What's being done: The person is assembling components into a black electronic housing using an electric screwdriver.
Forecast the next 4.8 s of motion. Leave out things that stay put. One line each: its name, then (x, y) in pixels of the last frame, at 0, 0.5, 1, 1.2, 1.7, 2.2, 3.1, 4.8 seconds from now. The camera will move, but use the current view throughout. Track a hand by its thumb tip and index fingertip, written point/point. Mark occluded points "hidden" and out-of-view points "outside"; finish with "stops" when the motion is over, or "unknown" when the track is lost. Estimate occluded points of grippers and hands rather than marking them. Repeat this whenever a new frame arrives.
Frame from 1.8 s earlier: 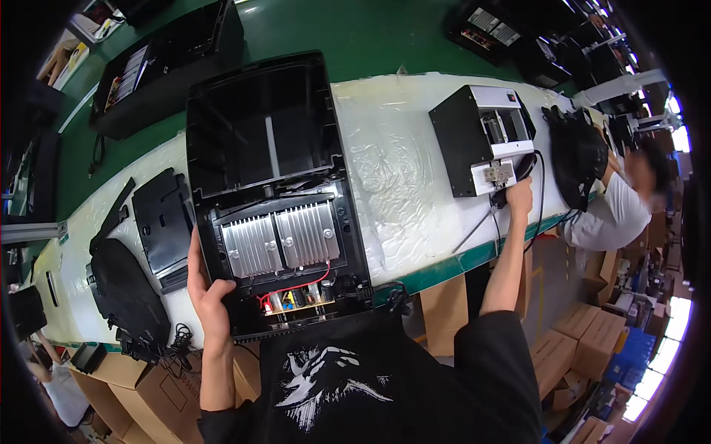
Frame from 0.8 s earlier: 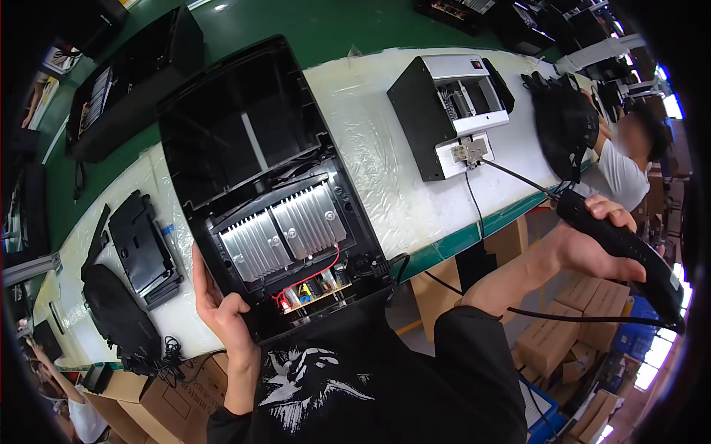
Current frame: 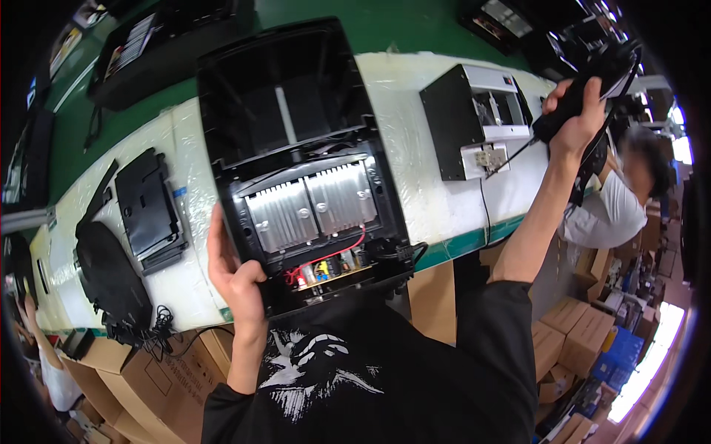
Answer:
black electric screwdriver: (578, 98) (619, 347) (502, 365) (489, 356) (491, 343) (484, 324) (618, 312) (532, 423)
left hand: (256, 270)/(219, 201) (248, 267)/(216, 200) (253, 268)/(220, 199) (253, 267)/(222, 200) (253, 268)/(219, 200) (254, 268)/(218, 200) (255, 273)/(219, 200) (269, 259)/(232, 190)

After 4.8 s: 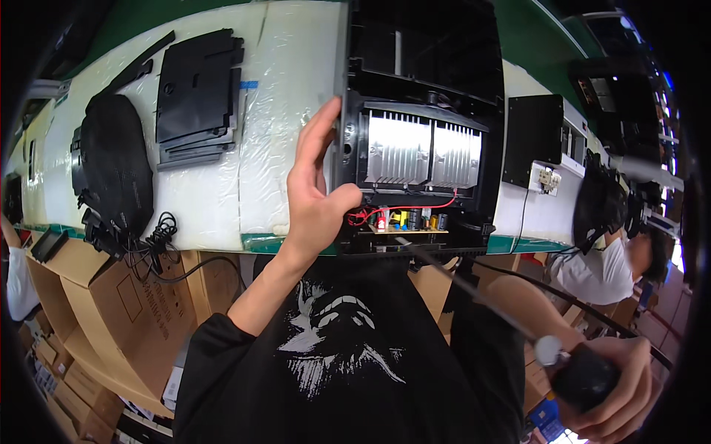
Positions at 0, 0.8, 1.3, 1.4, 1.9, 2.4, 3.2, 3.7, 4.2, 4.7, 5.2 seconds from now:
black electronic housing with heatsinks: (422, 118) (402, 115) (385, 105) (382, 103) (398, 96) (399, 154) (439, 160) (479, 163) (433, 158) (428, 158) (400, 167)
black electric screwdriver: (594, 383) (454, 347) (390, 346) (394, 339) (434, 348) (602, 351) (611, 279) (626, 162) (645, 305) (636, 287) (594, 237)
left hand: (345, 192)/(329, 102) (353, 188)/(339, 106) (358, 184)/(344, 110) (357, 185)/(343, 110) (356, 181)/(340, 97) (283, 116)/(373, 71) (490, 90)/(498, 124) (434, 192)/(473, 125) (358, 244)/(376, 167) (351, 247)/(368, 165) (334, 249)/(346, 234)

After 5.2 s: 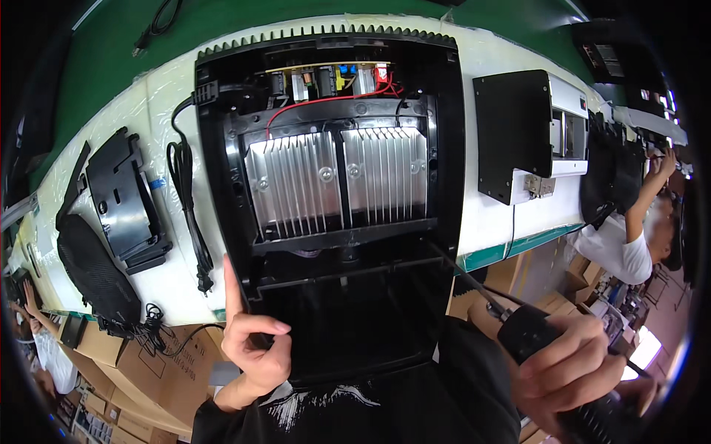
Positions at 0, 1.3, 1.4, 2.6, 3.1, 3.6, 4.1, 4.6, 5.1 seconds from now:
black electronic housing with heatsinks: (336, 228) (361, 225) (360, 223) (345, 227) (351, 243) (325, 265) (318, 255) stops
black electric screwdriver: (561, 372) (554, 359) (552, 360) (666, 201) (674, 266) (648, 353) outside outside outside
left hand: (276, 329)/(274, 327) (290, 325)/(281, 338) (289, 324)/(280, 338) (279, 318)/(266, 325) (292, 312)/(281, 304) (280, 323)/(236, 257) (274, 328)/(241, 264) stops
right hand: outside/(619, 388) outside/(639, 364) outside/(640, 361) unknown

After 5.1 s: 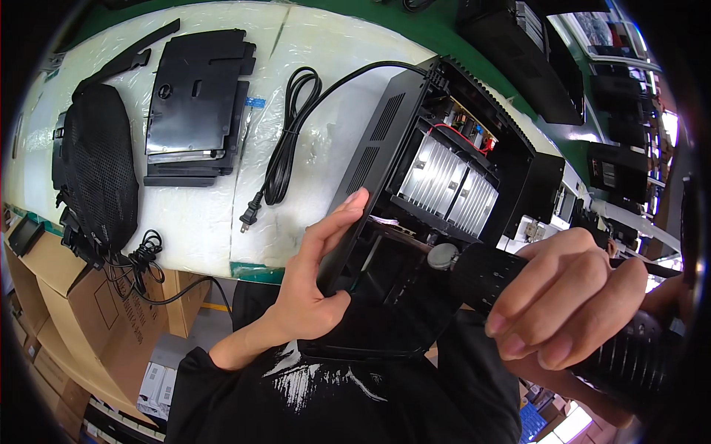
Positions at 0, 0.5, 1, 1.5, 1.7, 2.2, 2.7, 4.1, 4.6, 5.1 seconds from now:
black electric screwdriver: (561, 311) (533, 327) (503, 325) (524, 327) (530, 324) (503, 324) (496, 323) (611, 337) (620, 363) (615, 371)
left hand: (336, 287)/(359, 210) (336, 287)/(363, 210) (337, 288)/(363, 211) (338, 288)/(365, 208) (335, 287)/(361, 209) (337, 287)/(365, 212) (340, 286)/(372, 215) (354, 282)/(369, 208) (392, 292)/(405, 266) (397, 318)/(422, 294)
right hand: (527, 400)/(552, 349) (446, 366)/(500, 347) (429, 346)/(464, 331) (522, 372)/(494, 340) (461, 357)/(492, 346) (468, 361)/(461, 336) (524, 390)/(450, 353) (628, 393)/(626, 359) (629, 406)/(633, 385) (611, 408)/(619, 403)

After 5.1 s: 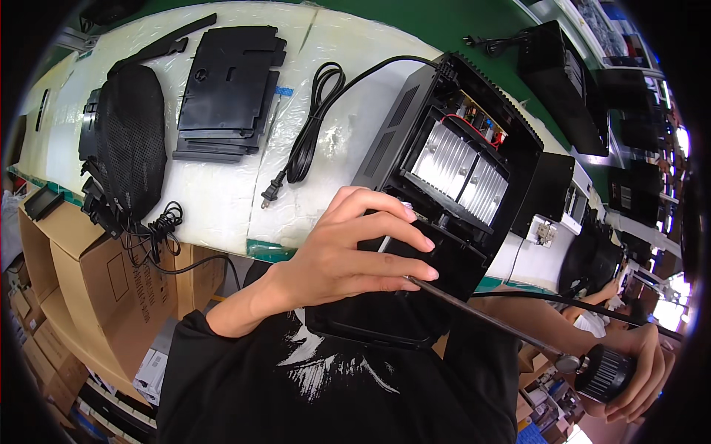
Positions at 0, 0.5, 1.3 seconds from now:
black electric screwdriver: (622, 375) (619, 365) (568, 245)
left hand: (403, 295)/(428, 270) (407, 295)/(425, 208) (341, 273)/(365, 194)
right hand: (616, 414)/(624, 410) (634, 407)/(624, 418) (595, 349)/(573, 285)

